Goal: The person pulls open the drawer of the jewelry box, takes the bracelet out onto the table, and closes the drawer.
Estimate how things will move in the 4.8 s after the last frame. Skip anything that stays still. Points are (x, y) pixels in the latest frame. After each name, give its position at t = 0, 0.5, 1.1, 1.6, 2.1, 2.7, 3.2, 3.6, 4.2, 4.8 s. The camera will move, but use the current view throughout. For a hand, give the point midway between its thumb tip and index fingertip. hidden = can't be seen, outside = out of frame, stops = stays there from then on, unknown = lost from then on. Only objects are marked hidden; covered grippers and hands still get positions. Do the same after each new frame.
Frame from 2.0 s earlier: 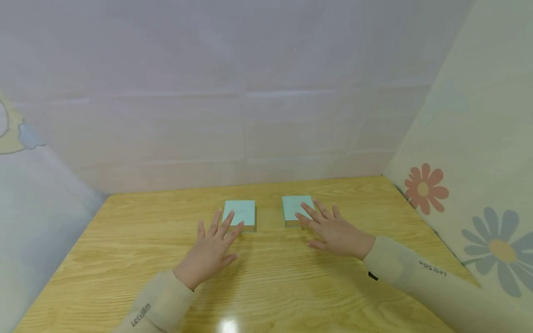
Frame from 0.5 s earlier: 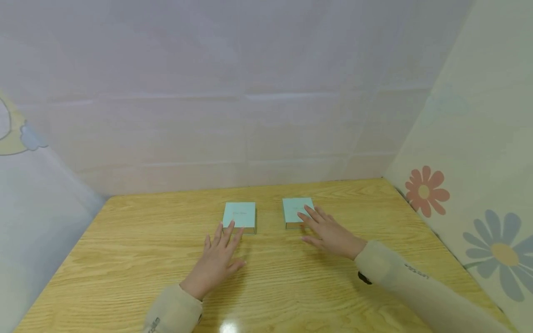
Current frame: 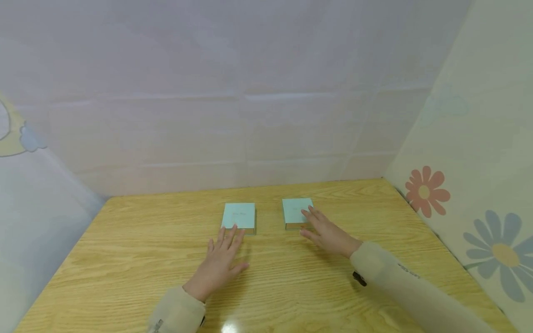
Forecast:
right hand: (308, 222) (313, 212) (315, 204) stops

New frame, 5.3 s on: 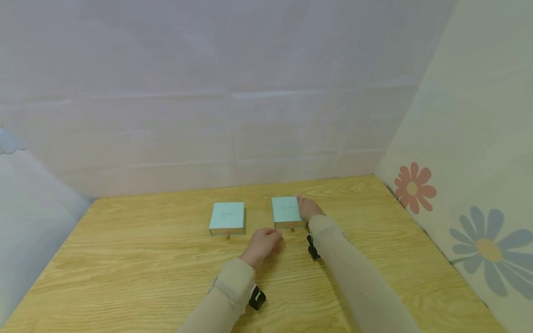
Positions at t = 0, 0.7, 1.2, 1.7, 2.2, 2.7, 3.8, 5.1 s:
left hand: (286, 234) (295, 231) (298, 229) (300, 228) (302, 227) (302, 227) (301, 231) (302, 234)

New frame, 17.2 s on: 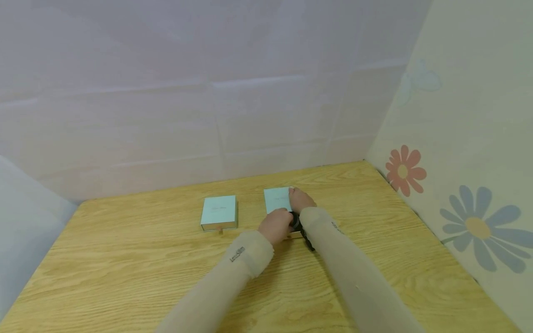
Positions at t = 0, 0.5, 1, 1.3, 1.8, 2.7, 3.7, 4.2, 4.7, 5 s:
pale translucent bangle bracelet: (297, 221) (296, 220) (296, 219) (295, 219) (295, 217) (294, 218) (286, 214) (279, 217) (272, 219) (270, 220)
left hand: (297, 230) (298, 231) (298, 231) (298, 231) (298, 226) (298, 230) (290, 216) (282, 211) (270, 212) (267, 215)

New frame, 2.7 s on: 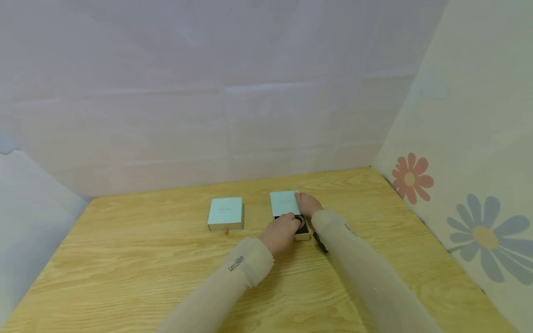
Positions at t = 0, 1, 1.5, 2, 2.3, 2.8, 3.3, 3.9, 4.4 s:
pale translucent bangle bracelet: (299, 221) (292, 217) (284, 219) (277, 221) (275, 222) (267, 224) (258, 224) (247, 225) (238, 224)
left hand: (303, 233) (295, 219) (287, 213) (276, 215) (273, 218) (262, 221) (253, 222) (243, 223) (233, 223)

